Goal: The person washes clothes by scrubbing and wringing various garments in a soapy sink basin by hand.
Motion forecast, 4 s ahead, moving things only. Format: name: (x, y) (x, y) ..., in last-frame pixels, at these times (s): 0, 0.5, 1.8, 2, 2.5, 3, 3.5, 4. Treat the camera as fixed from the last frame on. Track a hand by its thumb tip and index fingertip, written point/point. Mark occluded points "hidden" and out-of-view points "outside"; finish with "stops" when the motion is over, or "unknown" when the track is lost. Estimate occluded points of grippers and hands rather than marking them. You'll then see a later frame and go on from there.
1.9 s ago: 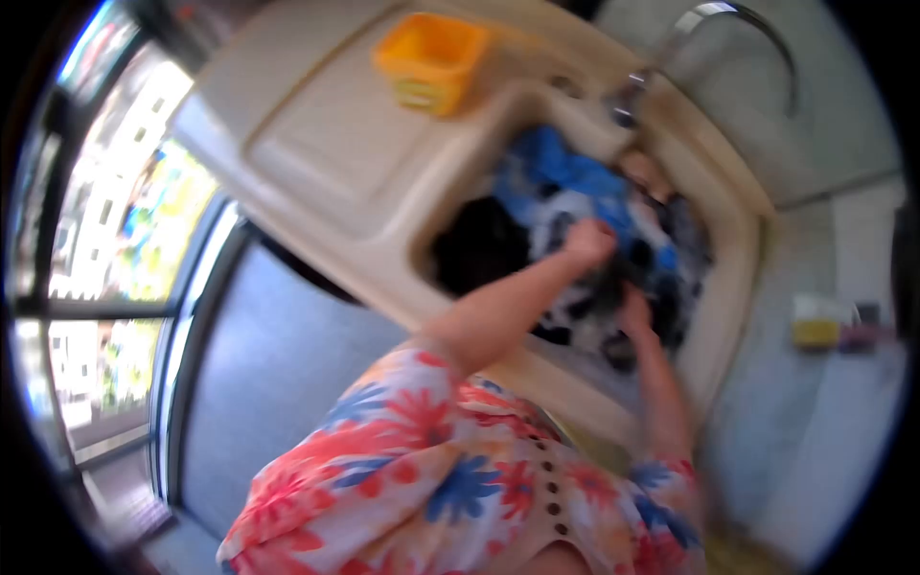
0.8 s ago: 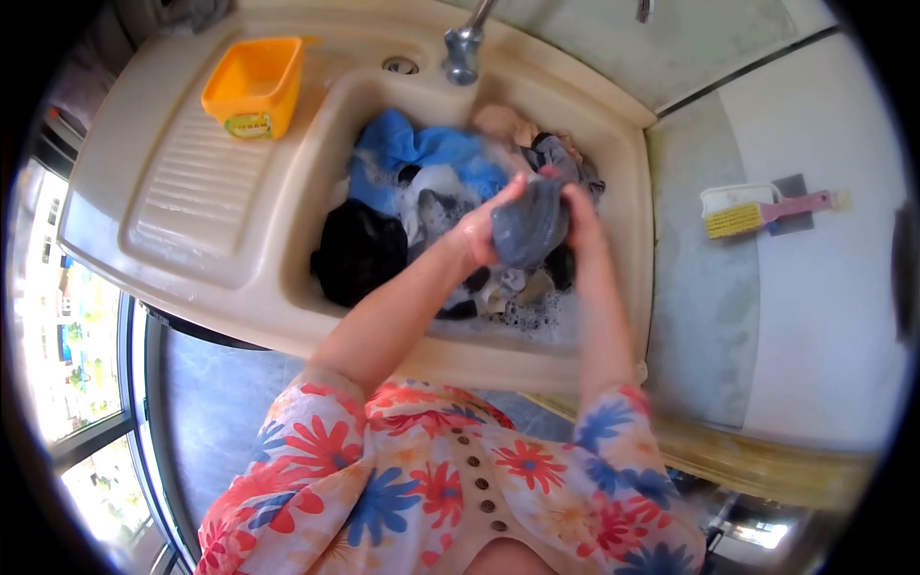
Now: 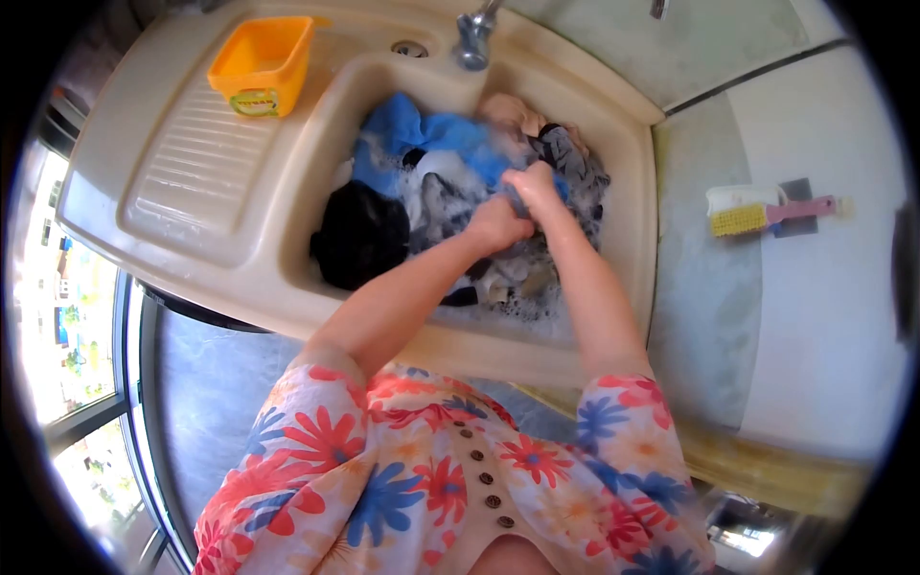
small dark gray garment: (517, 206) (533, 216) (504, 205) (513, 203) (114, 163) (79, 200) (84, 210) (84, 210)
cream garment with pale blue pattern: hidden hidden hidden hidden hidden (508, 294) (508, 294) (460, 281)
left hand: (535, 229)/(512, 218) (543, 185)/(565, 217) (506, 228)/(487, 196) (509, 240)/(486, 214) (131, 191)/(117, 158) (88, 198)/(86, 192) (277, 190)/(291, 169) (460, 284)/(466, 257)
right hand: (504, 172)/(512, 174) (553, 167)/(520, 163) (511, 171)/(510, 175) (528, 168)/(509, 176) (508, 253)/(505, 254) (536, 273)/(535, 267) (551, 254)/(544, 258) (491, 296)/(487, 287)

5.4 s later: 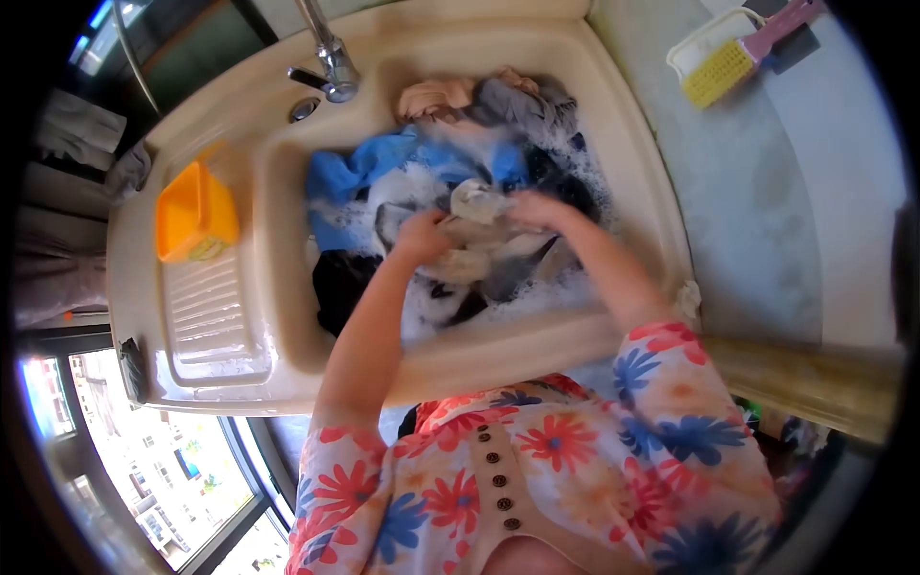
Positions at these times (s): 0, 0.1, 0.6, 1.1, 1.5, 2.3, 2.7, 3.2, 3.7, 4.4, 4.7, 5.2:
cream garment with pale blue pattern: (471, 234) (485, 216) (488, 225) (490, 231) (500, 209) (473, 231) (494, 229) (519, 192) (505, 155) (440, 208) (431, 200) (476, 226)
left hand: (453, 237)/(446, 225) (447, 214)/(449, 211) (459, 196)/(467, 196) (455, 207)/(461, 204) (436, 209)/(438, 210) (457, 197)/(475, 196) (477, 208)/(482, 192) (484, 254)/(493, 199) (396, 166)/(409, 157) (453, 189)/(461, 194) (429, 189)/(432, 188) (439, 189)/(448, 187)
right hand: (501, 216)/(504, 200) (517, 194)/(520, 201) (503, 178)/(511, 186) (501, 185)/(502, 188) (578, 148)/(572, 154) (489, 229)/(490, 195) (509, 197)/(494, 191) (517, 138)/(495, 134) (598, 100)/(579, 96) (415, 214)/(427, 213) (426, 205)/(437, 208) (495, 204)/(496, 208)

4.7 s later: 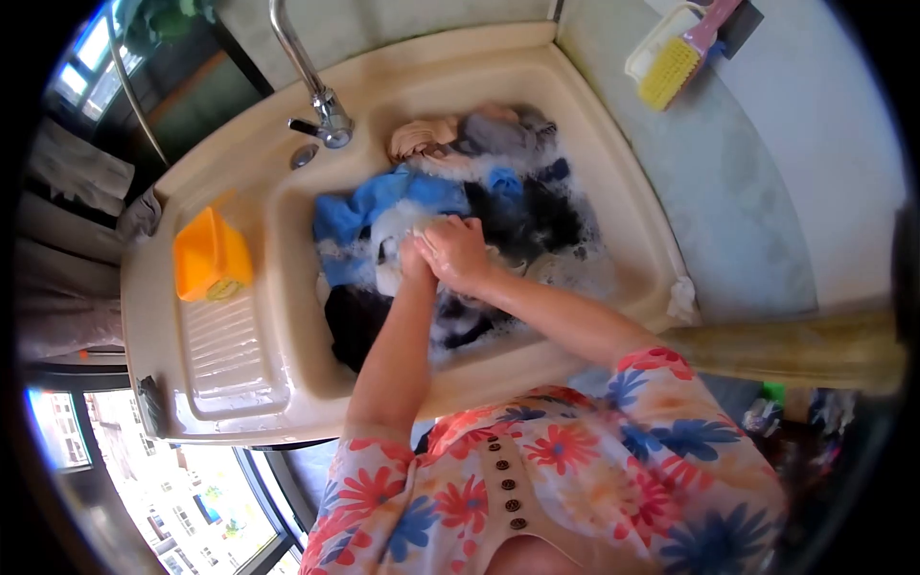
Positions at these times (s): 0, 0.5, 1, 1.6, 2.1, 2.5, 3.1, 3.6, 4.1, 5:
cream garment with pale blue pattern: (431, 233) (474, 255) (451, 234) (481, 281) (476, 265) (452, 254) (447, 245) (501, 200) (473, 226) (484, 221)
left hand: (427, 222)/(431, 221) (436, 221)/(445, 218) (439, 224)/(452, 224) (456, 228)/(460, 225) (437, 202)/(466, 200) (413, 212)/(417, 209) (433, 207)/(427, 196) (455, 205)/(487, 238) (457, 202)/(477, 201) (507, 236)/(503, 216)
right hand: (424, 236)/(435, 238) (490, 230)/(492, 234) (429, 232)/(440, 238) (437, 232)/(451, 233) (436, 203)/(450, 205) (459, 273)/(453, 257) (457, 238)/(459, 193) (500, 171)/(492, 169) (490, 180)/(477, 181) (461, 187)/(460, 177)

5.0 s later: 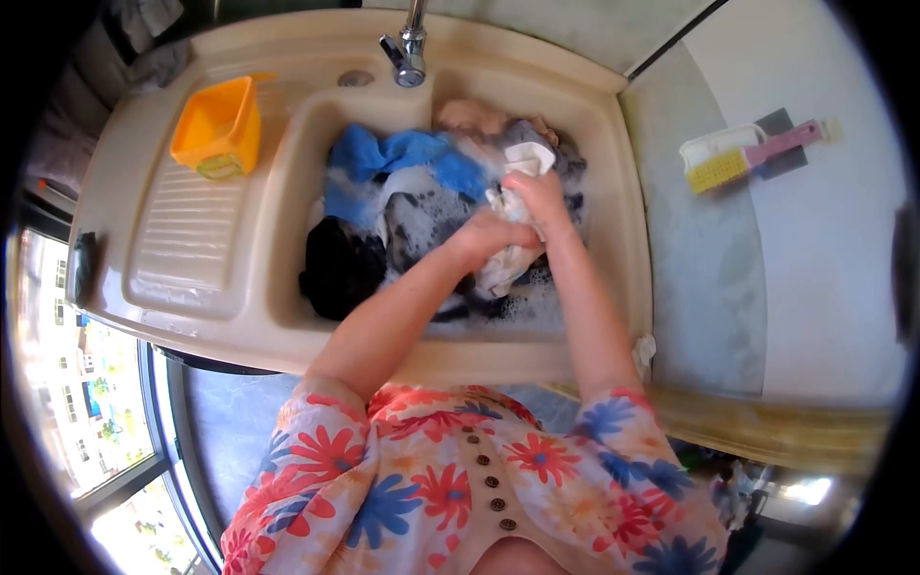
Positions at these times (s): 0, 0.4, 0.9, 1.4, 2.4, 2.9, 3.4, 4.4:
cream garment with pale blue pattern: (515, 216) (494, 207) (509, 175) (524, 200) (120, 207) (102, 246) (78, 226) (80, 237)
left hand: (532, 238)/(532, 219) (497, 244)/(480, 227) (471, 157)/(494, 177) (546, 241)/(554, 231) (82, 231)/(84, 227) (102, 260)/(90, 245) (88, 220)/(85, 203) (458, 253)/(465, 206)
right hand: (509, 176)/(510, 168) (481, 204)/(490, 192) (519, 148)/(537, 138) (494, 228)/(486, 205) (222, 238)/(217, 236) (403, 224)/(401, 222) (501, 260)/(504, 255) (530, 265)/(530, 227)

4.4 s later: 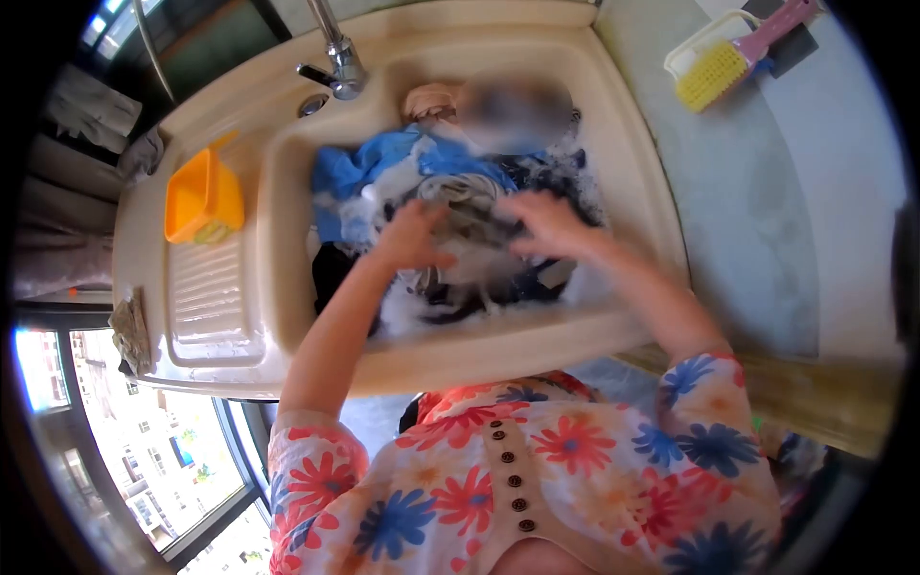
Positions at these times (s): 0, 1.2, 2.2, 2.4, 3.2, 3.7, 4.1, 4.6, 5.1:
light gray underwear: (471, 230) (491, 243) (484, 207) (480, 200) (489, 212) (473, 224) (468, 212) (467, 202) (434, 181)
left hand: (444, 249)/(441, 202) (464, 243)/(458, 213) (436, 214)/(433, 206) (444, 202)/(431, 193) (451, 204)/(449, 199) (452, 206)/(458, 208) (421, 176)/(425, 175) (457, 207)/(453, 197) (339, 138)/(349, 136)
right hand: (521, 242)/(511, 204) (503, 219)/(517, 213) (486, 238)/(497, 246) (502, 202)/(500, 208) (528, 169)/(520, 174) (479, 201)/(480, 207) (504, 188)/(506, 192) (478, 187)/(474, 166) (549, 184)/(544, 181)

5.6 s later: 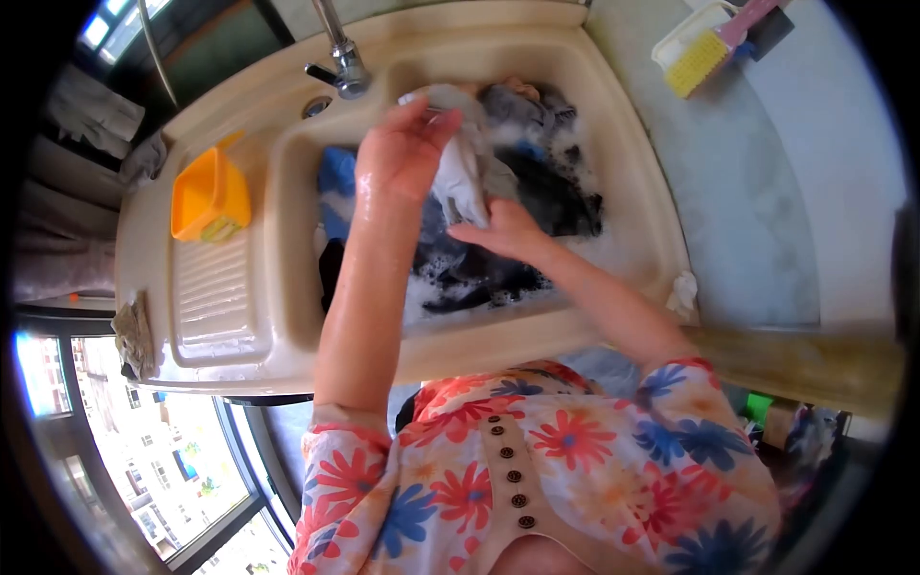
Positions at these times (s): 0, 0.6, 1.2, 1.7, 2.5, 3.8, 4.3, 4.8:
light gray underwear: (463, 161) (422, 192) (397, 206) (401, 218) (460, 206) (502, 210) (480, 197) (474, 220)
left hand: (413, 100)/(421, 97) (411, 116)/(411, 111) (335, 140)/(336, 134) (328, 186)/(329, 179) (328, 235)/(332, 220) (412, 245)/(408, 241) (413, 167)/(431, 163) (441, 182)/(454, 181)
right hand: (464, 220)/(482, 214) (438, 203)/(436, 186) (459, 209)/(446, 170) (470, 231)/(473, 218) (581, 137)/(579, 136) (579, 156)/(578, 156) (533, 177)/(521, 168) (451, 172)/(463, 177)

